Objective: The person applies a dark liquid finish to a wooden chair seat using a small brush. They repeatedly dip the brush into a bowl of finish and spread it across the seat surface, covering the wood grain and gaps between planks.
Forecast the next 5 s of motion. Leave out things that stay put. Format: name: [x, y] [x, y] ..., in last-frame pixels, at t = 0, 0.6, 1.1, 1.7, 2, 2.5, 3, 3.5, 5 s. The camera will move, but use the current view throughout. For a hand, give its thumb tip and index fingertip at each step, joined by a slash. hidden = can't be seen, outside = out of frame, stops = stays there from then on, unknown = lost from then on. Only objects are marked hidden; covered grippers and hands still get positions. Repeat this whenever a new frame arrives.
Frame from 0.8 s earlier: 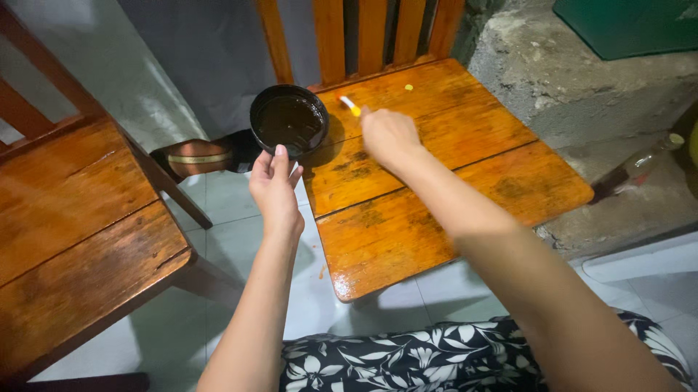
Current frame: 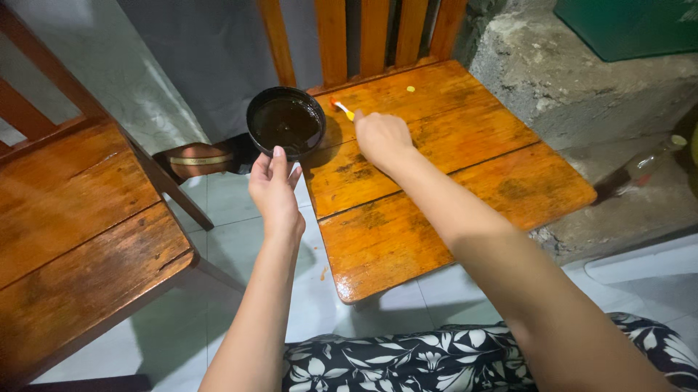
black round bowl: [286, 123] [285, 123] [283, 124] [282, 123] [283, 124] [287, 124] [290, 125] [319, 123] [331, 132]
small white and yellow brush: [350, 114] [352, 107] [370, 98] [372, 99] [336, 105] [372, 95] [375, 98] [401, 115] [406, 141]
left hand: [277, 150]/[280, 145] [277, 150]/[280, 145] [275, 151]/[277, 147] [273, 150]/[276, 145] [275, 150]/[277, 146] [278, 150]/[282, 145] [281, 151]/[284, 147] [302, 152]/[305, 144] [308, 156]/[316, 152]
right hand: [363, 124]/[365, 122] [361, 114]/[371, 125] [377, 108]/[381, 106] [379, 105]/[385, 109] [345, 111]/[352, 113] [381, 97]/[383, 106] [385, 103]/[389, 108] [414, 133]/[414, 129] [423, 153]/[417, 168]

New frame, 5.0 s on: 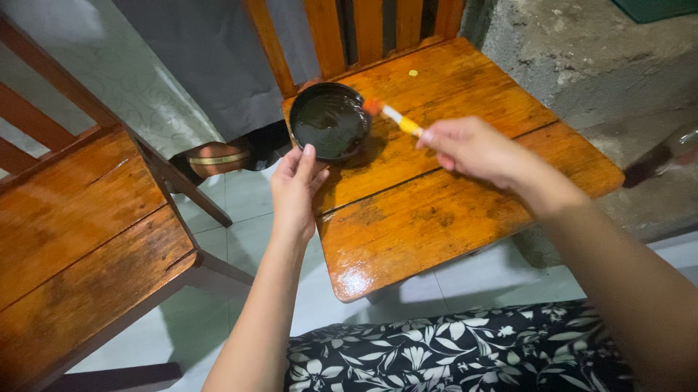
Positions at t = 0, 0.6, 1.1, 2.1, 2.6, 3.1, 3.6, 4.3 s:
black round bowl: [329, 122] [298, 124] stops
small white and yellow brush: [408, 125] [399, 110] [406, 102] [401, 122] [410, 101] [437, 91] [393, 96] [391, 97]
left hand: [307, 148]/[316, 143] [278, 152]/[286, 149] stops
right hand: [426, 136]/[421, 152] [414, 123]/[404, 111] [427, 123]/[413, 102] [430, 142]/[413, 119] [432, 123]/[419, 101] [455, 110]/[443, 90] [418, 118]/[400, 92] [416, 118]/[399, 92]

